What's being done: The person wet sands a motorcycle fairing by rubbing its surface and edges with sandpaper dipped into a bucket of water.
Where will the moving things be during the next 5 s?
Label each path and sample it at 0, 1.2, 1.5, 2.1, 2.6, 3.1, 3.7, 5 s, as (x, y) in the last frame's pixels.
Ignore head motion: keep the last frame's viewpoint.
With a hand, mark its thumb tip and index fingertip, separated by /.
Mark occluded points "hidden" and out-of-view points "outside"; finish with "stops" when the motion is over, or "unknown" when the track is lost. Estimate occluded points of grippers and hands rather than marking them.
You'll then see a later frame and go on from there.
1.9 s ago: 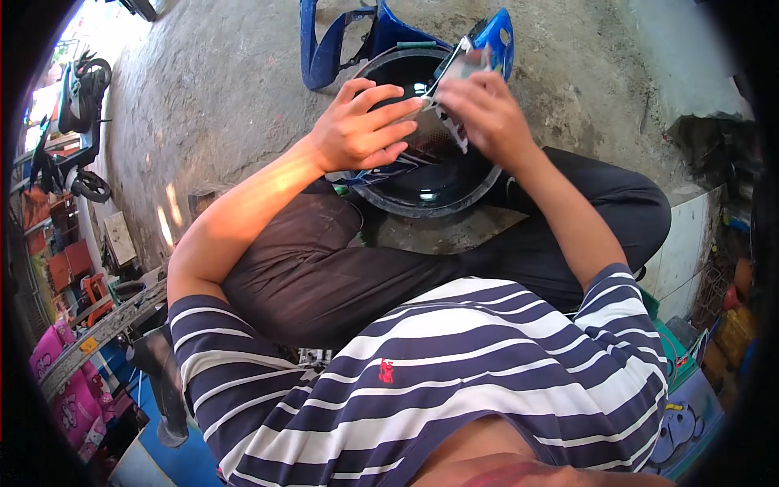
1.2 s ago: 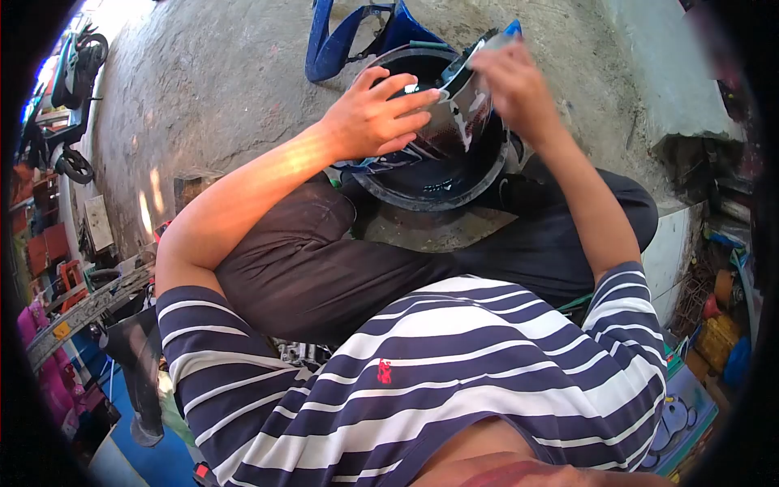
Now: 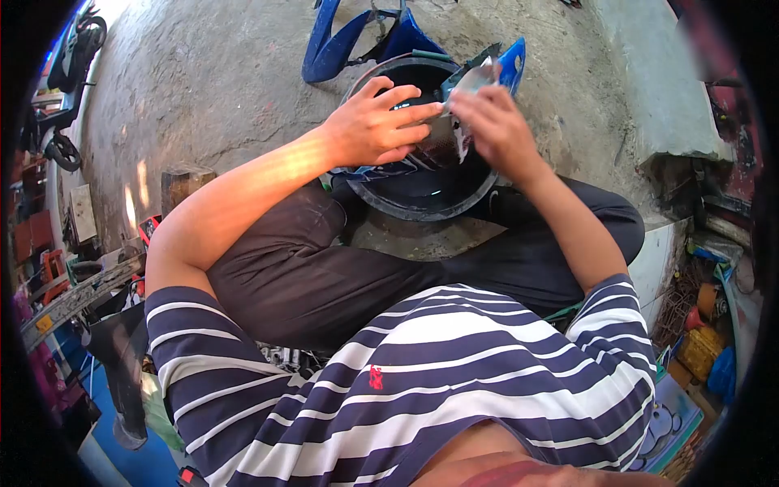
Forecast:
red and grey sandpaper: (475, 79) (485, 74) (482, 75) (492, 63) (508, 53) (487, 76) (505, 64) (486, 67)
right hand: (474, 125)/(453, 105) (480, 116)/(463, 99) (480, 118)/(457, 101) (486, 106)/(469, 87) (496, 92)/(485, 68) (478, 115)/(463, 98) (490, 98)/(479, 77) (490, 87)/(481, 70)

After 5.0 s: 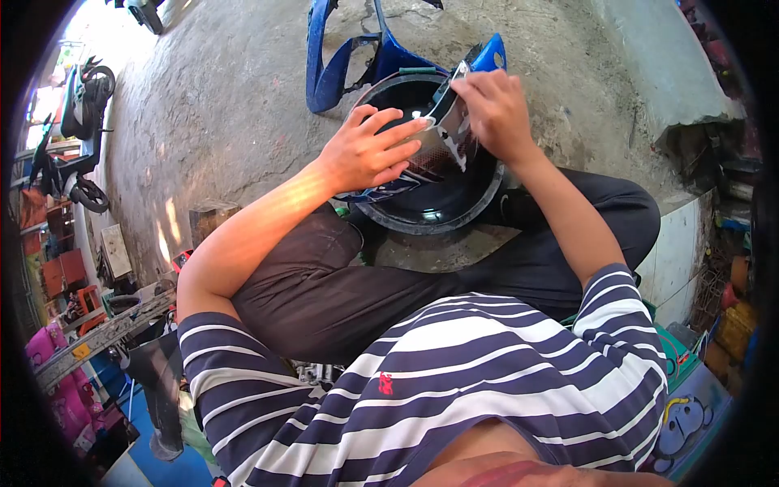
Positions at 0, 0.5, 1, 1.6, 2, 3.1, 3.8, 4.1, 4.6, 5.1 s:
blue motorcycle fairing with patterned front: (433, 152) (439, 154) (452, 142) (458, 136) (459, 134) (463, 134) stops
left hand: (400, 160)/(415, 143) (398, 172)/(425, 153) (408, 174)/(440, 147) (425, 172)/(442, 146) (435, 169)/(450, 145) stops
right hand: (469, 93)/(456, 79) (465, 97)/(455, 82) (473, 85)/(466, 68) (473, 83)/(466, 70) (468, 87)/(460, 75) (467, 87)/(461, 76) (469, 73)/(464, 64) (467, 75)/(462, 65) (466, 79)/(461, 70) (470, 82)/(465, 73)

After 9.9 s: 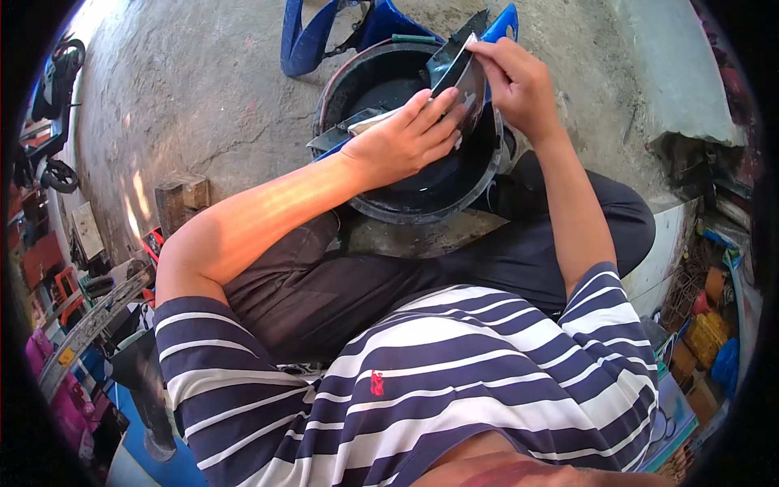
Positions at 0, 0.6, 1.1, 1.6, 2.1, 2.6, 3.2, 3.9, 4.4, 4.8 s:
blue motorcycle fairing with patterned front: (465, 111) (465, 111) (464, 109) (445, 127) (456, 131) (435, 191) (427, 163) (445, 136) (399, 141) (358, 137)
red and grey sandpaper: hidden hidden hidden (576, 88) (574, 73) (556, 64) (597, 108) (530, 58) (586, 53) (573, 64)
left hand: (427, 158)/(456, 130) (422, 158)/(456, 129) (422, 160)/(454, 131) (387, 176)/(434, 145) (428, 180)/(453, 144) (378, 203)/(387, 148) (403, 153)/(448, 60) (440, 134)/(432, 107) (384, 123)/(413, 96) (435, 134)/(417, 111)
right hand: (482, 61)/(470, 49) (486, 58)/(477, 46) (487, 55)/(480, 41) (551, 75)/(544, 57) (562, 77)/(556, 64) (547, 31)/(532, 19) (606, 66)/(594, 63) (534, 28)/(528, 27) (613, 23)/(606, 16) (579, 26)/(569, 19)

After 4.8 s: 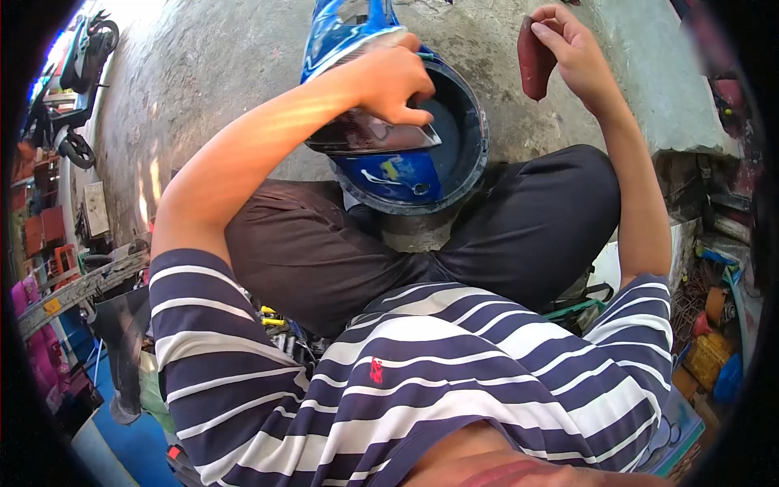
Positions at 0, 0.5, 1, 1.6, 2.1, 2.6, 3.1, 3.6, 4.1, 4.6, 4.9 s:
blue motorcycle fairing with patterned front: (359, 118) (375, 125) (396, 93) (391, 93) (401, 132) (363, 100) (393, 107) (391, 97) (382, 126) (378, 134) (384, 136)
red and grey sandpaper: (534, 58) (550, 81) (554, 86) (549, 92) (556, 96) (557, 96) (557, 96) (557, 100) (541, 120) (444, 148) (450, 141)
left hand: (421, 119)/(408, 102) (420, 121)/(437, 102) (441, 141)/(453, 126) (449, 99)/(456, 73) (439, 100)/(434, 85) (381, 35)/(364, 26) (463, 61)/(450, 47) (465, 28)/(457, 14) (414, 110)/(421, 42) (419, 113)/(429, 50) (429, 120)/(444, 60)
right hand: (535, 26)/(528, 22) (552, 51)/(547, 53) (555, 60)/(549, 59) (548, 62)/(542, 61) (556, 68)/(550, 67) (556, 64)/(549, 60) (557, 67)/(550, 65) (557, 69)/(551, 68) (517, 101)/(518, 91) (446, 159)/(436, 147) (450, 162)/(439, 150)

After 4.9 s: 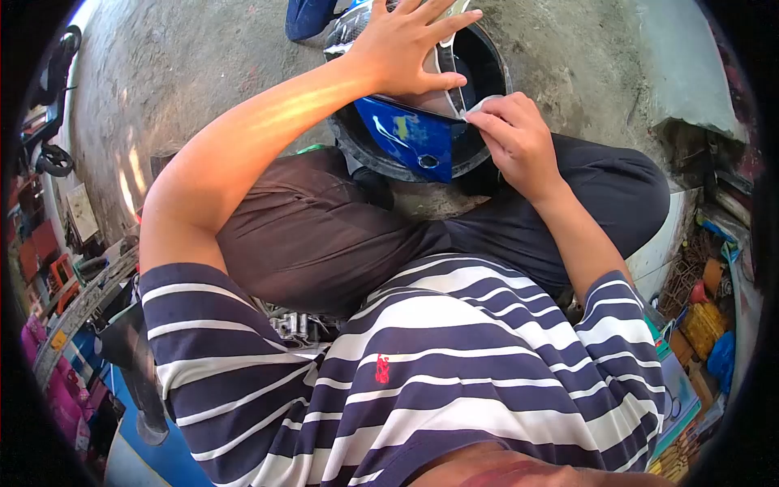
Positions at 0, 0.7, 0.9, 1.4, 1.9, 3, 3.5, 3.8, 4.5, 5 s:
blue motorcycle fairing with patterned front: (402, 97) (420, 95) stops
red and grey sandpaper: (483, 105) (497, 97) (500, 93) (492, 103) (486, 115) (491, 108) (492, 110) (492, 110) (497, 108) (492, 112)
left hand: (457, 79)/(477, 9) (473, 76)/(498, 15) (477, 78)/(502, 17) stops
right hand: (482, 129)/(472, 116) (492, 131)/(482, 118) (493, 128)/(484, 114) (488, 137)/(478, 120) (487, 136)/(479, 121) (493, 125)/(489, 109) (493, 133)/(486, 116) stops

